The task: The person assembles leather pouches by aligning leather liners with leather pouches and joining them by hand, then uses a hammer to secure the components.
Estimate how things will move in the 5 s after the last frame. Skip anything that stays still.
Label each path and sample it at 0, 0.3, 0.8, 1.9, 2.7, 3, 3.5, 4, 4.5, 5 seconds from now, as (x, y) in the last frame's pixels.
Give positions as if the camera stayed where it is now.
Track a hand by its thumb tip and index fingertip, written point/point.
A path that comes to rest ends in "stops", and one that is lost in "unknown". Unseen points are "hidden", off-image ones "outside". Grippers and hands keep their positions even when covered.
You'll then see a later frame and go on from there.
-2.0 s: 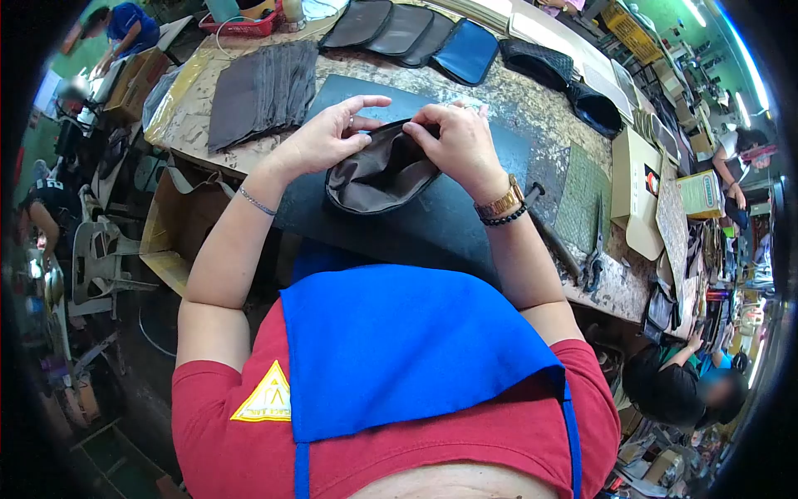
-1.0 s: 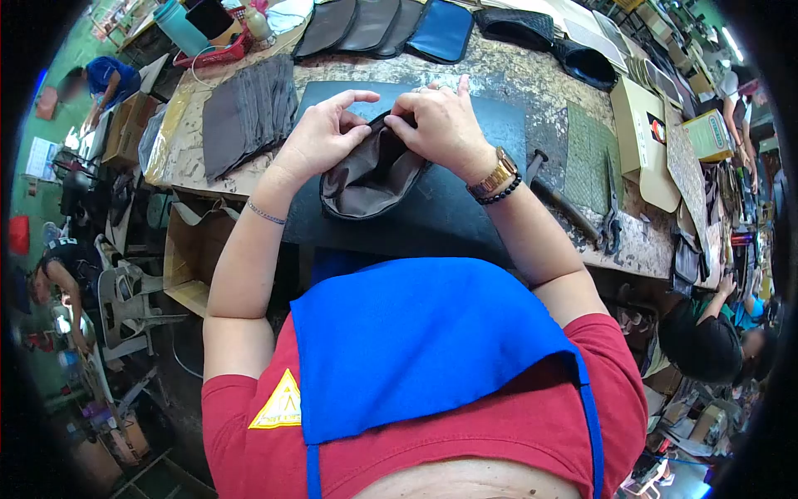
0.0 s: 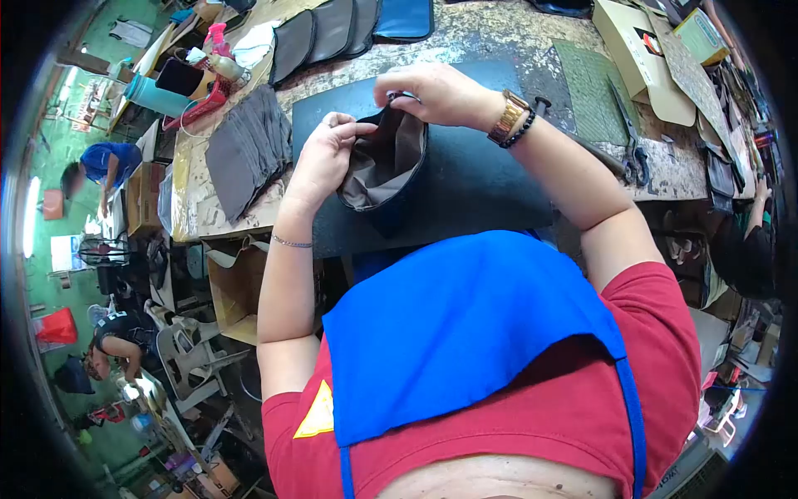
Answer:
black woven leather pouch: (384, 162) (386, 163) (389, 163) (397, 157) (411, 158) (415, 161) (405, 161) stops
left hand: (351, 141)/(370, 129) (351, 139)/(370, 126) (356, 137)/(350, 105) (379, 116)/(377, 106) (391, 111)/(390, 105) (393, 109)/(392, 100) (386, 110)/(383, 97) (381, 114)/(387, 107) (377, 109)/(368, 84) (384, 109)/(378, 85)
right hand: (396, 106)/(381, 100) (394, 110)/(382, 110) (388, 112)/(395, 102) (397, 101)/(395, 85) (414, 101)/(407, 85) (416, 96)/(415, 80) (403, 88)/(402, 74) (400, 89)/(398, 79) (401, 100)/(399, 94) (404, 95)/(410, 87)

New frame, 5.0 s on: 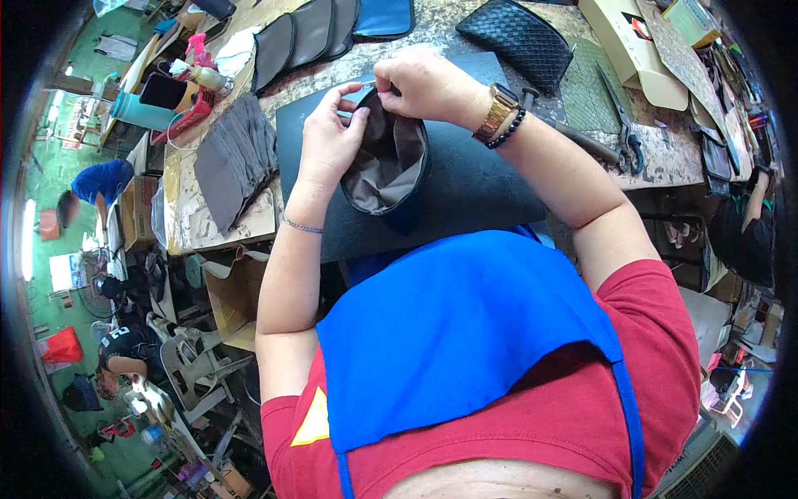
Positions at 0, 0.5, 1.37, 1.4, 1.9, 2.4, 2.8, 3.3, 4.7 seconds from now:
black woven leather pouch: (387, 160) (391, 162) (402, 162) (398, 158) (382, 134) (383, 135) (383, 135) (386, 171) (334, 125)
left hand: (365, 112)/(358, 87) (377, 105)/(372, 96) (348, 108)/(339, 113) (345, 107)/(336, 112) (386, 199)/(376, 182) (383, 189)/(380, 178) (383, 192)/(378, 187) (270, 195)/(331, 165) (337, 179)/(333, 156)
right hand: (384, 96)/(390, 87) (381, 91)/(388, 78) (366, 113)/(364, 93) (365, 115)/(363, 91) (403, 192)/(395, 172) (400, 185)/(399, 172) (396, 188)/(398, 182) (412, 183)/(402, 178) (355, 169)/(356, 163)

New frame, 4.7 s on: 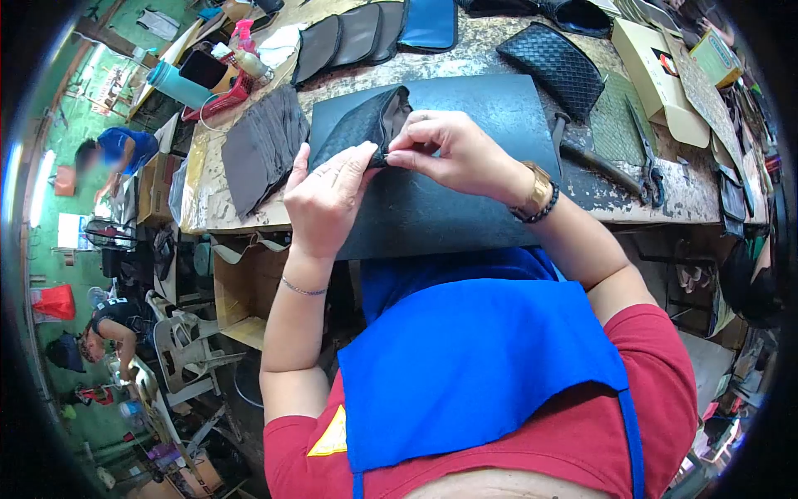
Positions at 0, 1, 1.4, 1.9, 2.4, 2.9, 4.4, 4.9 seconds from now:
black woven leather pouch: (368, 130) (283, 311) hidden hidden hidden hidden hidden hidden
black woven leather pouch: (555, 69) (516, 20) (475, 32) (528, 36) (538, 43) stops
black woven leather pouch: (499, 6) (499, 6) (499, 6) (499, 6) (499, 6) outside (482, 63) (482, 63)
black woven leather pouch: (577, 15) (577, 15) (577, 15) (577, 15) (577, 15) (577, 15) outside (503, 18)
brown leather liner: (315, 50) (315, 50) (315, 50) (315, 50) (315, 50) (315, 50) (330, 42) (325, 45)
grey-brown leather liner: (357, 35) (357, 35) (357, 35) (357, 35) (365, 22) (391, 73) (381, 92) (381, 92)
grey-brown leather liner: (388, 31) (388, 31) (388, 31) (388, 31) (391, 18) (428, 56) (406, 62) (406, 62)
left hand: (371, 170)/(371, 146) (253, 334)/(253, 339) (276, 191)/(261, 174) (345, 82)/(331, 52) (354, 43)/(356, 32) (428, 123)/(408, 77) (316, 74)/(309, 81) (313, 70)/(310, 79)
right hand: (393, 160)/(393, 156) (529, 6)/outside (489, 3)/outside (552, 19)/(553, 14) (540, 38)/(569, 21) (514, 14)/outside outside (429, 140)/(417, 118)

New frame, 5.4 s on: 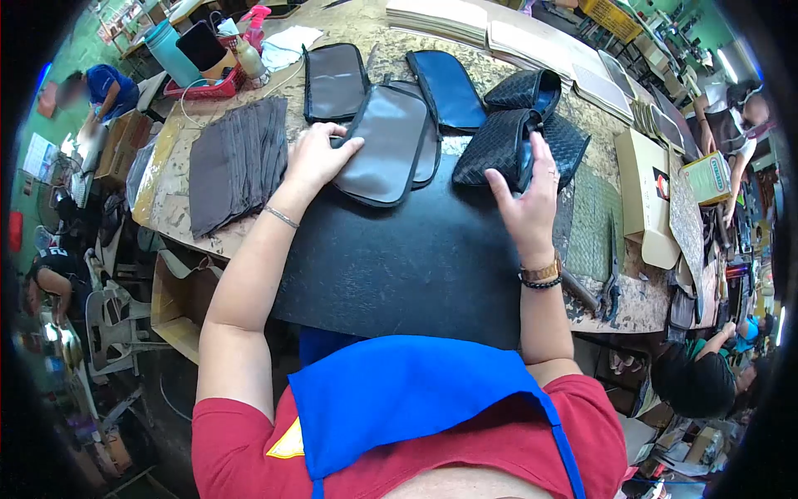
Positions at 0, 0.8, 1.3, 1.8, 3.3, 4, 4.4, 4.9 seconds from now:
black woven leather pouch: (495, 150) (386, 254) (366, 256) (361, 259) (364, 281) (367, 294) (372, 300) (383, 289)
grey-brown leather liner: (383, 146) (333, 101) stops
left hand: (357, 142)/(336, 131) (350, 252)/(357, 186) (334, 207)/(340, 192) (337, 235)/(340, 216) (351, 258)/(333, 194) (335, 261)/(340, 240) (352, 273)/(354, 253) (337, 256)/(341, 232)
right hand: (491, 168)/(522, 141) (397, 266)/(403, 226) (369, 223)/(368, 203) (368, 221)/(365, 208) (368, 237)/(363, 221) (363, 255)/(354, 245) (386, 273)/(371, 259) (357, 249)/(356, 241)

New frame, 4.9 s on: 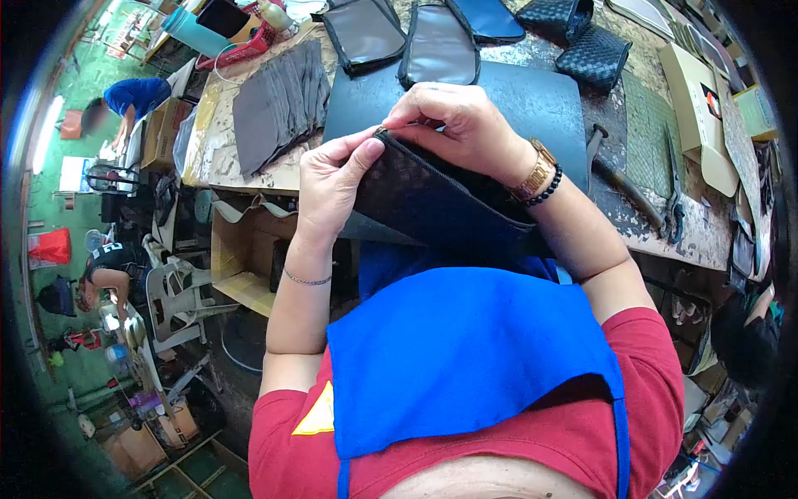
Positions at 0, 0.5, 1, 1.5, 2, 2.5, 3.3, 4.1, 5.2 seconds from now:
black woven leather pouch: (436, 193) (395, 158) (400, 158) (400, 158) (400, 158) (400, 158) (400, 158) (406, 155) (406, 164)
grey-brown fabric lining: (254, 121) (254, 121) (254, 121) (247, 116) (248, 118) (244, 120) (341, 68) (480, 27) (348, 67)
left hand: (378, 145)/(382, 125) (326, 117)/(332, 102) (278, 134)/(268, 132) (269, 139)/(264, 144) (230, 129)/(231, 133) (228, 110)/(226, 114) (372, 120)/(365, 121) (382, 125)/(386, 102) (349, 175)/(354, 164)
right hand: (398, 133)/(395, 124) (414, 153)/(412, 131) (445, 443)/(371, 411) (240, 180)/(237, 155) (279, 175)/(284, 140) (232, 118)/(246, 105) (411, 96)/(419, 80) outside (365, 68)/(362, 50)

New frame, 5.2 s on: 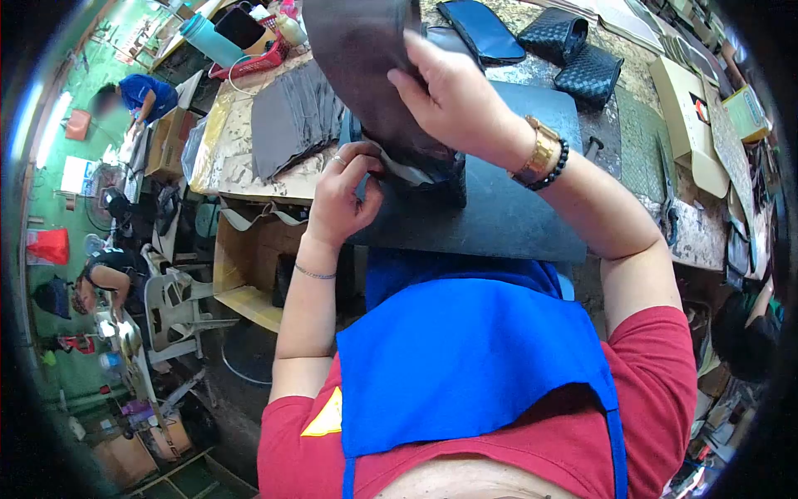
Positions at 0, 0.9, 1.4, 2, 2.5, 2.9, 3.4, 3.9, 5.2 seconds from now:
black woven leather pouch: (418, 175) (421, 167) (419, 160) (411, 157) (420, 175) (421, 175) (423, 175) (425, 171) (427, 155)
grey-brown fabric lining: (377, 77) (403, 155) (402, 145) (400, 147) (410, 165) (413, 165) (414, 163) (417, 159) (425, 155)
left hand: (369, 180)/(375, 169) (382, 133)/(375, 126) (378, 137)/(373, 129) (358, 147)/(363, 136) (381, 141)/(379, 137) (381, 139)/(376, 139) (384, 132)/(378, 134) (385, 128)/(378, 127) (401, 144)/(381, 109)
right hand: (394, 78)/(391, 63) (386, 147)/(405, 118) (400, 118)/(388, 92) (405, 119)/(405, 111) (410, 125)/(421, 121) (410, 123)/(419, 119) (412, 118)/(423, 114) (416, 113)/(409, 91) (437, 220)/(451, 206)

